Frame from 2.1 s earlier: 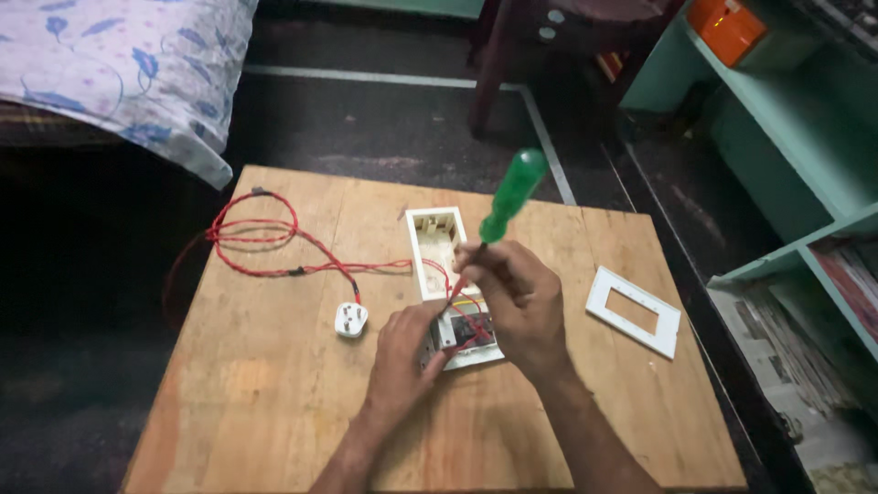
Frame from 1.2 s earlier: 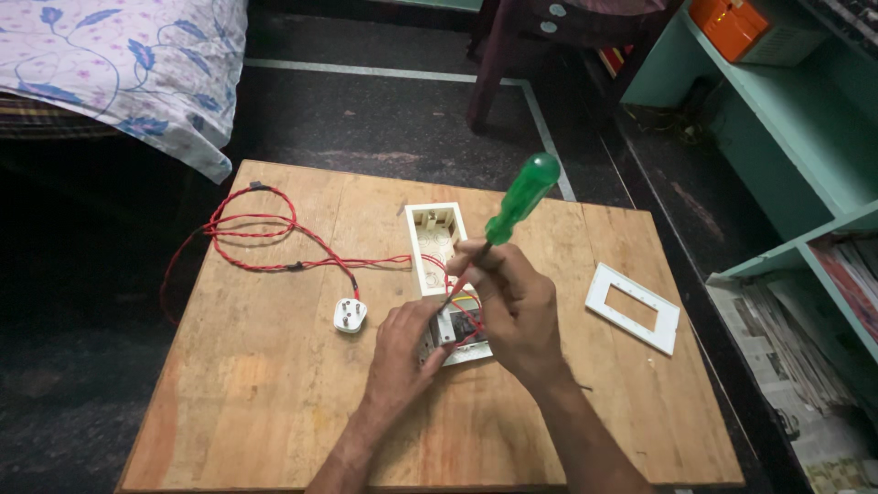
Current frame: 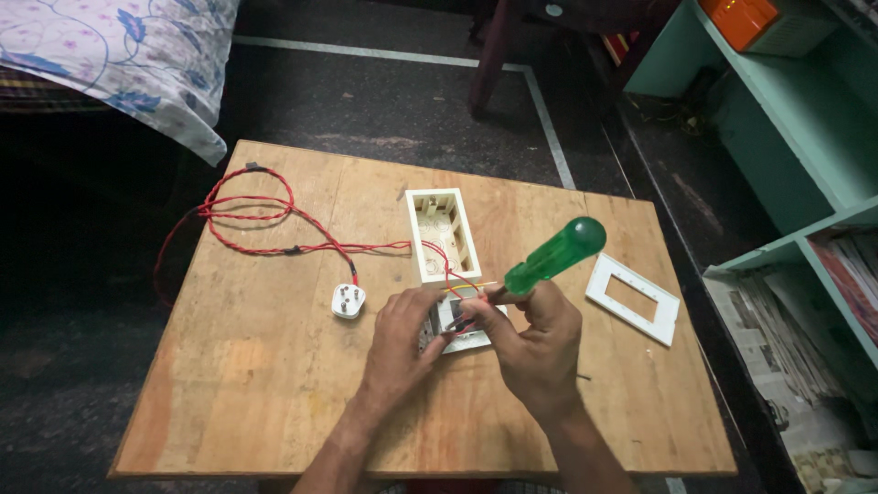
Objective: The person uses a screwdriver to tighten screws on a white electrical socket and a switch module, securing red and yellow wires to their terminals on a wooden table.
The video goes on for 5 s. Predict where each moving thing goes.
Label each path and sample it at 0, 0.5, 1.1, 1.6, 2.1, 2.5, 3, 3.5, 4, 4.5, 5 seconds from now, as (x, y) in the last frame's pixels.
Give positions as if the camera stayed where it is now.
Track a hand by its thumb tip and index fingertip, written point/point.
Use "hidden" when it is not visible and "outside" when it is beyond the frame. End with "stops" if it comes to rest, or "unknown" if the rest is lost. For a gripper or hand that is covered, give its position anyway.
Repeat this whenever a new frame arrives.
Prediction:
green screwdriver handle: (557, 254) (555, 264) (569, 241) (556, 236) (561, 223) (570, 240) (555, 275) (576, 261) (649, 243) (589, 229) (577, 225)
screwdriver shaft with red sleeve: (479, 306) (476, 310) (481, 301) (476, 298) (478, 295) (485, 296) (476, 311) (479, 308) (507, 287) (483, 276) (478, 276)
right hand: (473, 302)/(489, 291) (478, 308)/(475, 287) (483, 296)/(485, 271) (490, 296)/(488, 268) (493, 295)/(488, 266) (489, 297)/(490, 271) (474, 305)/(476, 284) (498, 307)/(496, 278) (526, 290)/(526, 270) (501, 275)/(499, 256) (496, 274)/(492, 256)

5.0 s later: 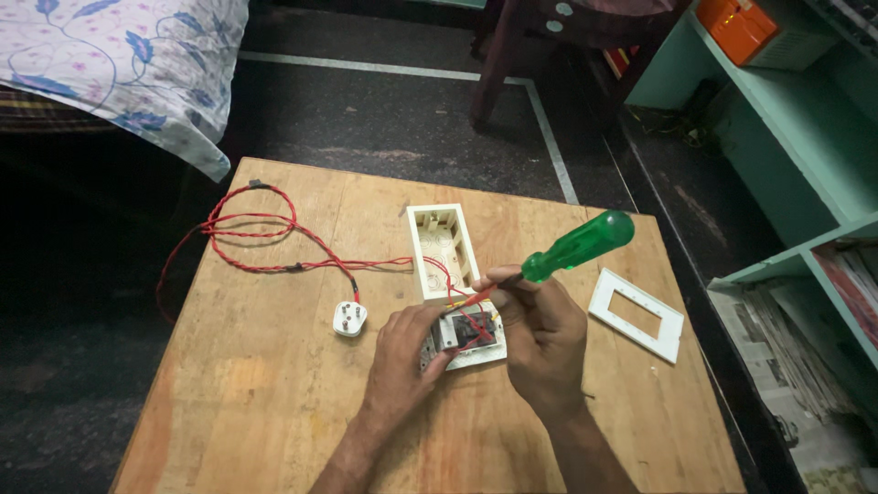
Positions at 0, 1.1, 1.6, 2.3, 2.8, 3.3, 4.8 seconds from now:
green screwdriver handle: (580, 244) (509, 213) (554, 217) (496, 157) (505, 145) (496, 157) (644, 158)
screwdriver shaft with red sleeve: (481, 295) (458, 299) (469, 306) (458, 281) (460, 277) (456, 280) (501, 265)
white socket and switch module plate: (464, 336) (458, 348) (464, 356) (469, 358) (469, 357) (468, 358) (471, 373)
left hand: (448, 355)/(442, 307) (446, 356)/(445, 303) (445, 357)/(435, 306) (442, 353)/(431, 303) (441, 354)/(433, 306) (442, 355)/(433, 306) (454, 308)/(451, 311)
right hand: (499, 293)/(495, 275) (467, 288)/(461, 274) (476, 283)/(479, 262) (451, 246)/(461, 240) (462, 244)/(462, 226) (455, 251)/(456, 236) (640, 207)/(570, 186)

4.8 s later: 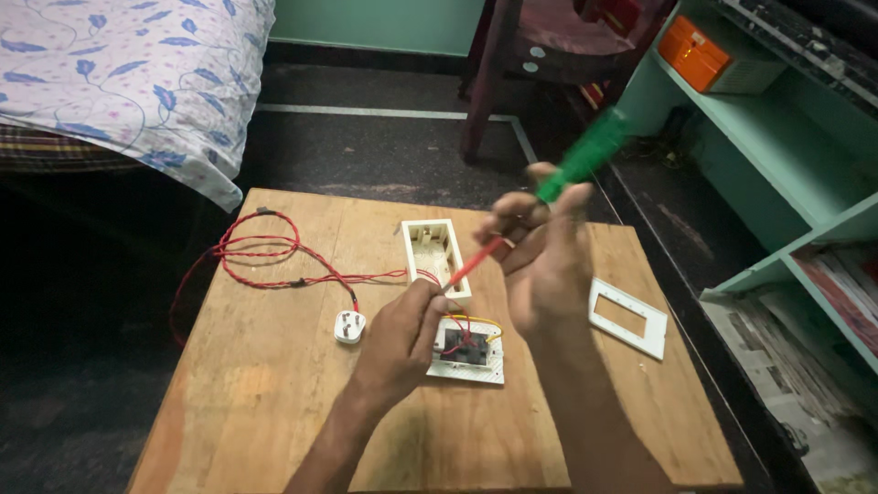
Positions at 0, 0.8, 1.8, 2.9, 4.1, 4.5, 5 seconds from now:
green screwdriver handle: (584, 155) (592, 256) (485, 336) (522, 333) (700, 182) (600, 216) (561, 250)
screwdriver shaft with red sleeve: (479, 258) (326, 316) (309, 354) (370, 343) (527, 260) (493, 284) (470, 297)
left hand: (443, 303)/(441, 307) (382, 347)/(395, 344) (420, 343)/(425, 335) (364, 331)/(386, 337) (421, 338)/(417, 323) (452, 368)/(444, 320) (444, 372)/(444, 325)
right hand: (584, 194)/(530, 185) (587, 260)/(578, 245) (476, 338)/(492, 322) (513, 324)/(525, 326) (630, 208)/(772, 145) (550, 235)/(628, 171) (526, 268)/(588, 201)

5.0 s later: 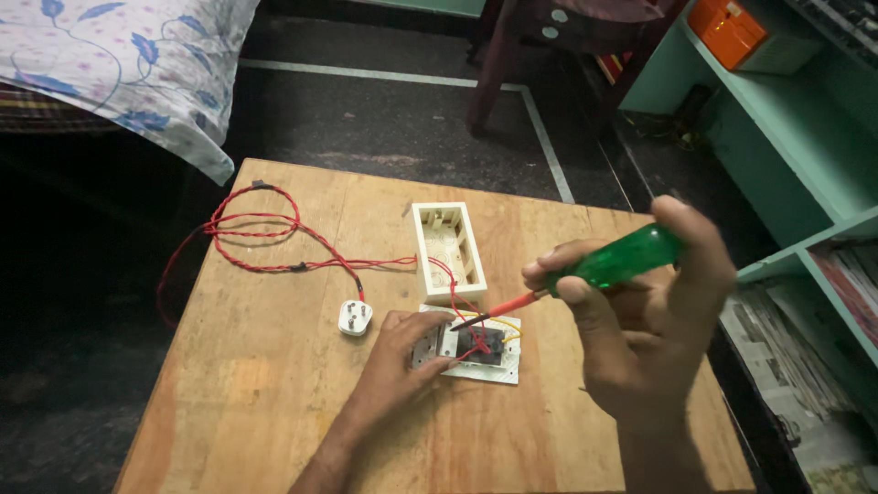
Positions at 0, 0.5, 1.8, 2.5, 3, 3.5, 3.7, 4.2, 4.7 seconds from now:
green screwdriver handle: (617, 261) (591, 261) (569, 266) (506, 265) (527, 253) stops
screwdriver shaft with red sleeve: (501, 309) (491, 304) (481, 306) (463, 300) (469, 294) (473, 297) (475, 299) stops
right hand: (569, 277)/(663, 205) (551, 280)/(610, 206) (538, 285)/(581, 215) (478, 298)/(498, 223) (496, 279)/(537, 213) (496, 288)/(525, 224) (506, 275)/(532, 225) (511, 273)/(535, 225) (526, 264)/(529, 213)

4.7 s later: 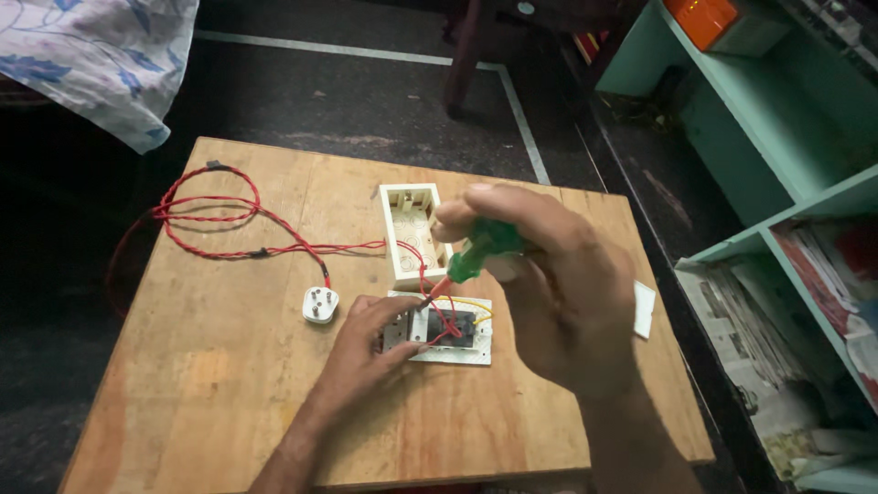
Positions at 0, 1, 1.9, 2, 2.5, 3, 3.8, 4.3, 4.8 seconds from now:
green screwdriver handle: (483, 247) (510, 251) (487, 224) (485, 231) (475, 247) (486, 229) (515, 247) (572, 223) (570, 331)
screwdriver shaft with red sleeve: (436, 291) (441, 292) (428, 290) (428, 292) (426, 296) (428, 293) (436, 301) (458, 283) (573, 383)
left hand: (417, 352)/(417, 301) (417, 355)/(418, 303) (418, 355)/(418, 303) (420, 354)/(417, 303) (419, 356)/(416, 304) (417, 354)/(416, 303) (417, 356)/(416, 303) (416, 356)/(417, 306) (452, 364)/(418, 336)
right hand: (486, 254)/(488, 198) (473, 244)/(508, 198) (482, 253)/(507, 191) (469, 261)/(504, 184) (448, 264)/(486, 198) (479, 248)/(502, 190) (465, 258)/(522, 180) (532, 230)/(600, 165) (521, 338)/(529, 317)

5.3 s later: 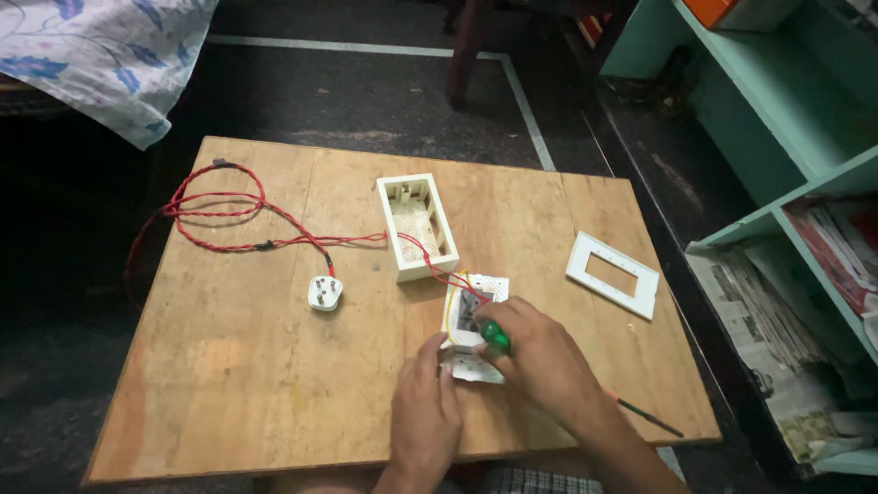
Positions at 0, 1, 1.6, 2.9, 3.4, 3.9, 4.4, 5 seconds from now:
green screwdriver handle: (495, 336) (530, 320) (531, 316) (515, 307) (535, 308) (518, 326) (508, 327) (528, 327)
screwdriver shaft with red sleeve: (634, 409) (631, 323) (626, 323) (632, 340) (636, 320) (617, 297) (619, 294) (633, 317)
white socket and switch module plate: (473, 328) (490, 308) (488, 303) (487, 305) (489, 307) stops
left hand: (447, 370)/(441, 336) (487, 334)/(488, 331) (477, 328)/(482, 318) (477, 318)/(486, 307) stops
right hand: (480, 351)/(481, 322) (519, 330)/(508, 312) (515, 323)/(504, 304) (511, 320)/(504, 310) (504, 315)/(502, 290) (509, 319)/(496, 302) (505, 319)/(494, 303) (530, 334)/(505, 313)

